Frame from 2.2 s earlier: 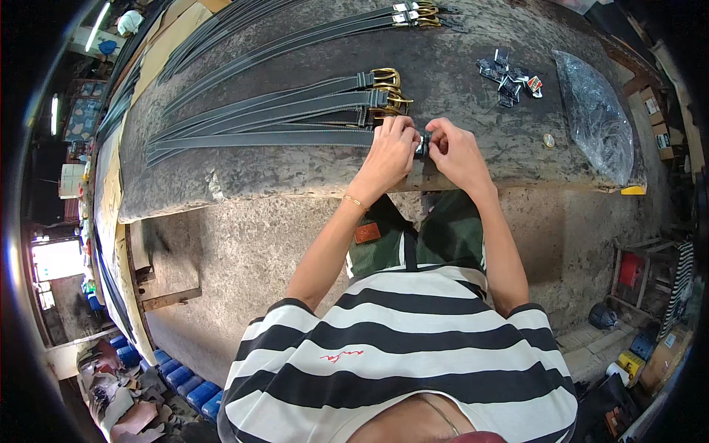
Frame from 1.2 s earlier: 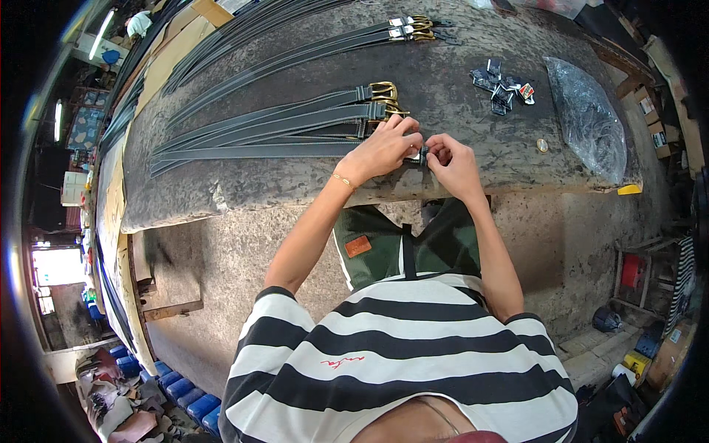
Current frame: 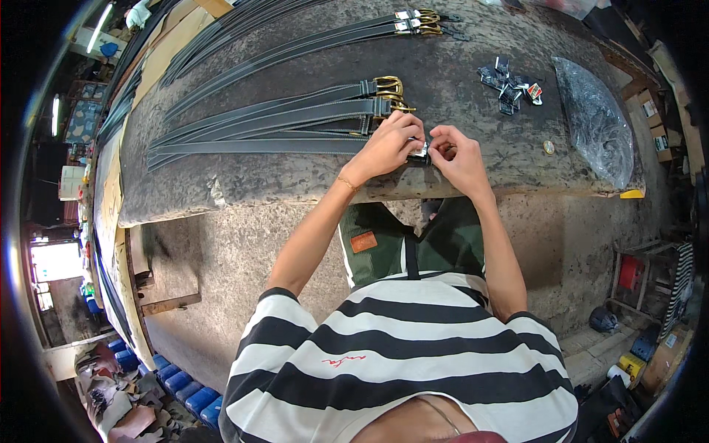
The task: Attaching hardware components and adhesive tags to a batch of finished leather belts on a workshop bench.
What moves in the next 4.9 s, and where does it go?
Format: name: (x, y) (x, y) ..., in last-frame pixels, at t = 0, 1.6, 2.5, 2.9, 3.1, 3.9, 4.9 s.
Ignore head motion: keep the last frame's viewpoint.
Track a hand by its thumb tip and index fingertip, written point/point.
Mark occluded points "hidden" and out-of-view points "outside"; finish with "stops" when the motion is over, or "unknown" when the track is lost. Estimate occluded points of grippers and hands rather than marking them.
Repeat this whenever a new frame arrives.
grey leather belt with brass buckle: (294, 145) (311, 143) (312, 141) (308, 143) (309, 143) stops
black plastic belt hanger: hidden hidden hidden (619, 167) (599, 197) (514, 178) (481, 155)
left hand: (420, 146)/(418, 141) (409, 158)/(414, 150) (420, 160)/(424, 151) (418, 160)/(423, 151) (424, 158)/(425, 146) (461, 173)/(472, 162) (455, 159)/(452, 147)
right hand: (432, 150)/(432, 135) (449, 172)/(454, 152) (587, 129)/(588, 132) (621, 178)/(624, 180) (596, 206)/(596, 202) (505, 175)/(505, 168) (479, 149)/(489, 143)

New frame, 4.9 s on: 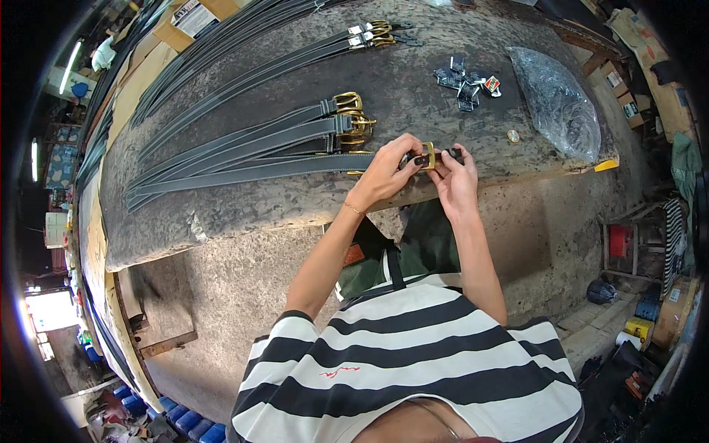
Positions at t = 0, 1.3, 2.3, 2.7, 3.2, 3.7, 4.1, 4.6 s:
grey leather belt with brass buckle: (282, 168) (286, 169) (273, 171) (269, 172) (277, 123) (264, 71) (270, 71) (260, 78)
white and red label tag: hidden hidden (395, 161) (394, 161) (423, 52) (340, 27) (352, 27) (352, 27)
left hand: (421, 163)/(417, 153) (430, 162)/(423, 158) (390, 171)/(388, 162) (393, 174)/(393, 149) (182, 200)/(177, 186) (146, 137)/(146, 118) (164, 144)/(170, 125) (179, 131)/(179, 122)
right hand: (443, 150)/(453, 143) (444, 153)/(452, 144) (435, 173)/(434, 152) (434, 172)/(432, 151) (481, 58)/(469, 35) (397, 28)/(386, 19) (387, 20)/(382, 6) (378, 27)/(378, 26)

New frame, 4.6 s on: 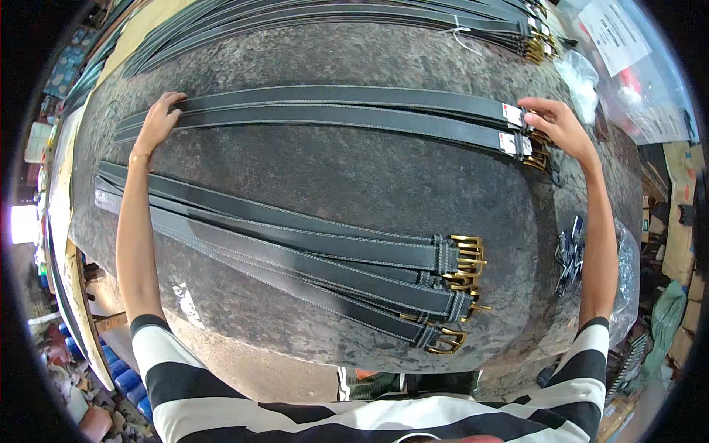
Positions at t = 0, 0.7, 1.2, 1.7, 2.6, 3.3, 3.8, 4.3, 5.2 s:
grey leather belt with brass buckle: (332, 94) (362, 107) stops
grey leather belt with brass buckle: (294, 260) (294, 260) (315, 306) (397, 387) (392, 349) (422, 358) (433, 363) (425, 355) (434, 355)
white and red label tag: hidden (587, 262) hidden hidden hidden hidden (452, 332) hidden hidden
left hand: (179, 111)/(184, 94) (277, 140)/(279, 88) (458, 304)/(472, 270) (525, 327)/(543, 317) (441, 323)/(445, 316) (479, 323)/(489, 316) (462, 322)/(471, 319) (467, 323)/(479, 315) (487, 324)/(493, 320)
right hand: (527, 117)/(520, 106) (587, 266)/(591, 254) (563, 210)/(563, 204) (561, 328)/(560, 319) (476, 322)/(479, 309) (511, 339)/(519, 329) (501, 332)/(500, 325) (503, 327)/(502, 318) (501, 335)/(506, 329)

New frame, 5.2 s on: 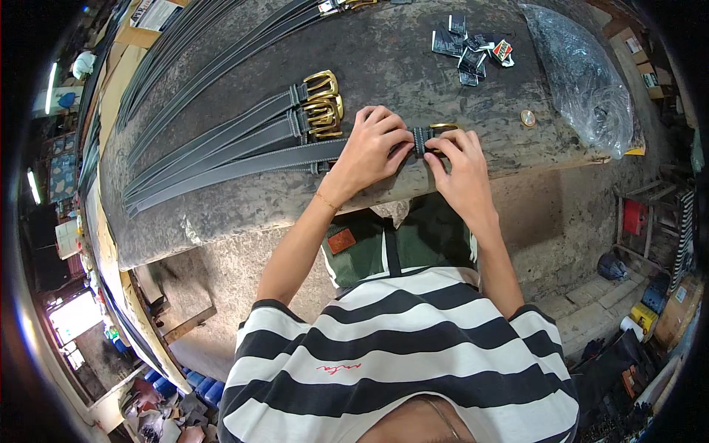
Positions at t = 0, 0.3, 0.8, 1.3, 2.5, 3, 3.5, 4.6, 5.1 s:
grey leather belt with brass buckle: (288, 157) (291, 156) (288, 157) (287, 159) (270, 166) (266, 165) (273, 163) stops
left hand: (407, 149)/(409, 141) (407, 145)/(407, 140) (408, 147)/(408, 140) (430, 156)/(439, 141) (397, 152)/(400, 136) (410, 147)/(407, 141) (413, 142)/(410, 137) (408, 142)/(407, 136) (407, 142)/(407, 136)
right hand: (431, 156)/(432, 146) (434, 153)/(435, 143) (431, 142)/(434, 138) (460, 148)/(461, 141) (442, 152)/(452, 144) (424, 133)/(425, 126) (432, 136)/(431, 120) (426, 138)/(429, 133) (425, 138)/(429, 135)

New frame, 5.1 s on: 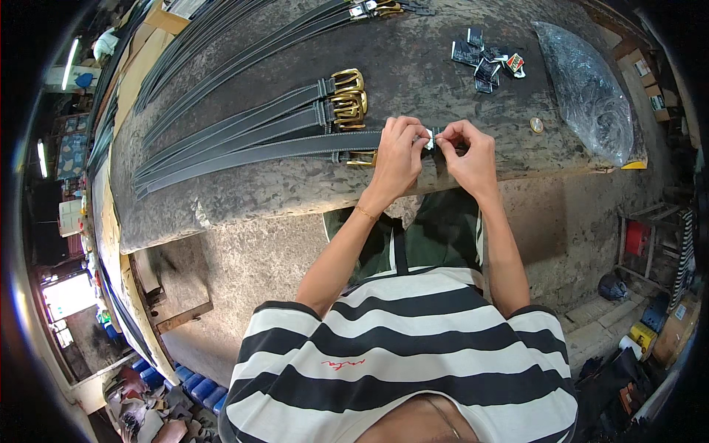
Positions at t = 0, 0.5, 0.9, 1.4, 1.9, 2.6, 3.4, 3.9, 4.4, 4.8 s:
black plastic belt hanger: hidden hidden hidden hidden hidden hidden (613, 164) (505, 158) (523, 155) (503, 148)
left hand: (423, 141)/(423, 136) (426, 144)/(425, 137) (420, 151)/(424, 139) (418, 142)/(423, 134) (423, 145)/(421, 130) (428, 146)/(425, 129) (427, 143)/(423, 112) (480, 153)/(481, 152) (480, 155)/(476, 136) (469, 148)/(462, 129)
right hand: (441, 139)/(445, 136) (438, 141)/(441, 138) (451, 156)/(453, 149) (599, 137)/(602, 127) (561, 102)/(564, 97) (567, 90)/(570, 94) (613, 161)/(610, 168) (542, 169)/(546, 156) (540, 156)/(538, 152) (508, 138)/(519, 138)

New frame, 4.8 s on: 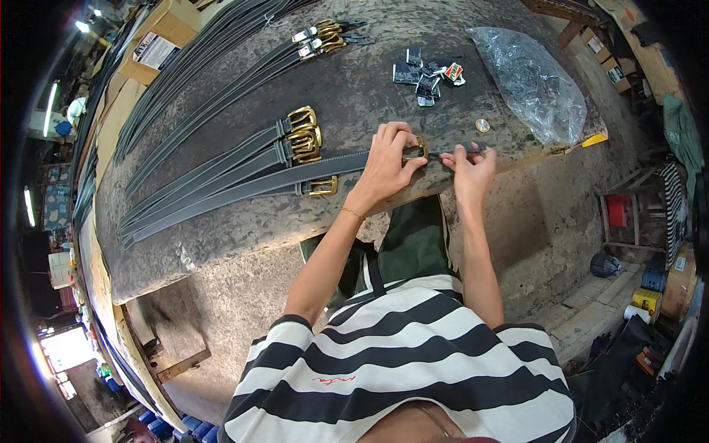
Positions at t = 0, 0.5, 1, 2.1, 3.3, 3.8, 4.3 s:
grey leather belt with brass buckle: (274, 179) (274, 180) (275, 180) (275, 181) (272, 181) (267, 184) (276, 148)
white and red label tag: hidden (398, 150) (397, 153) (399, 156) (404, 153) (385, 156) (389, 73)
black plastic belt hanger: (456, 155) (440, 141) (441, 133) (446, 135) (448, 146) (438, 156) hidden
left hand: (422, 162)/(412, 145) (408, 148)/(401, 132) (414, 149)/(413, 139) (419, 152)/(419, 143) (415, 147)/(415, 138) (383, 169)/(374, 144) (194, 206)/(186, 190)
right hand: (459, 144)/(471, 143) (437, 140)/(450, 131) (412, 146)/(456, 120) (438, 135)/(447, 127) (450, 144)/(466, 128) (431, 161)/(431, 148) (461, 75)/(447, 52)

